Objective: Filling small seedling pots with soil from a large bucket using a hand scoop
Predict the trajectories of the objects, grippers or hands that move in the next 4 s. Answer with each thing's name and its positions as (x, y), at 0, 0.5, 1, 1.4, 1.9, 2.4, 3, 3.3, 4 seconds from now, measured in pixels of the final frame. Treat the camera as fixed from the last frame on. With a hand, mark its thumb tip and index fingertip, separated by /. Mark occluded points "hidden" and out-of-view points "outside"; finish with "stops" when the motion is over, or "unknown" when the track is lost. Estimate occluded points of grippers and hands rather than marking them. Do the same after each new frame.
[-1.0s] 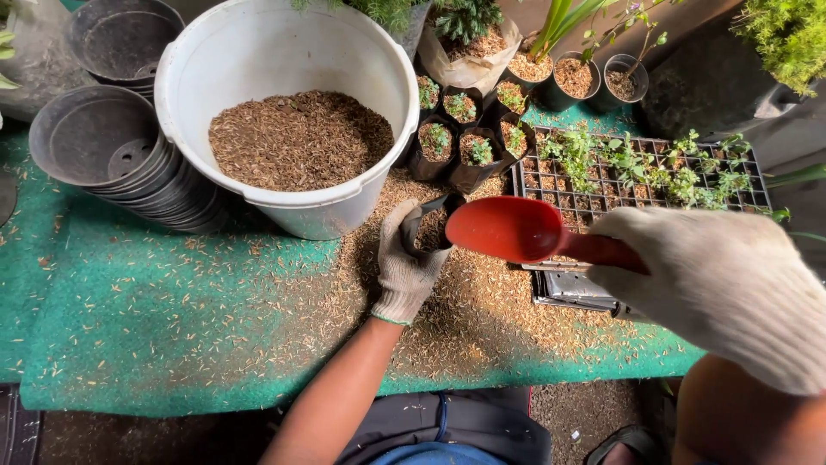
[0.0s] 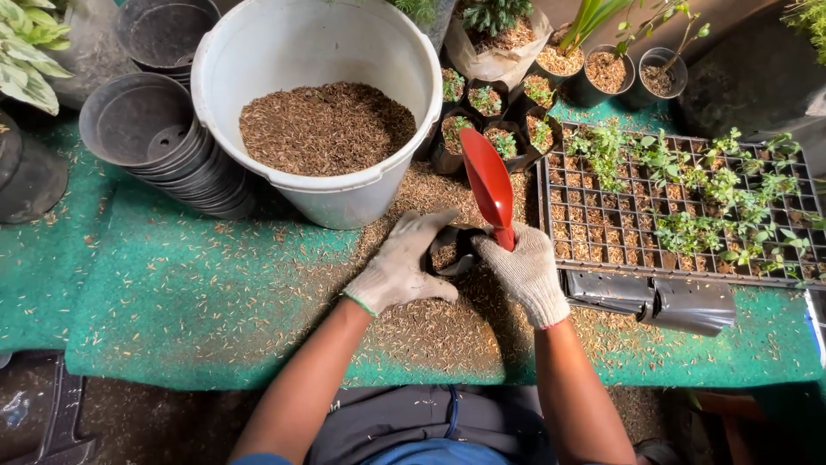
red hand scoop: (490, 187) (528, 216) (528, 228) (544, 237) (455, 228) (461, 233) (458, 243) (460, 239) (490, 231)
small black seedling bag with soil: (452, 252) (446, 237) (432, 228) (444, 233) (436, 242) (427, 253) hidden hidden (435, 239)
left hand: (452, 304)/(453, 211) (468, 259)/(452, 213) (449, 268)/(434, 193) (443, 267)/(441, 221) (453, 237)/(446, 215) (442, 280)/(444, 236) (463, 257)/(439, 206) (453, 274)/(440, 223) (441, 277)/(435, 204)
right hand: (478, 244)/(483, 244) (503, 268)/(509, 259) (500, 273)/(513, 261) (497, 278)/(505, 274) (461, 254)/(489, 257) (461, 257)/(480, 263) (457, 270)/(477, 269) (464, 268)/(485, 270) (479, 252)/(488, 259)

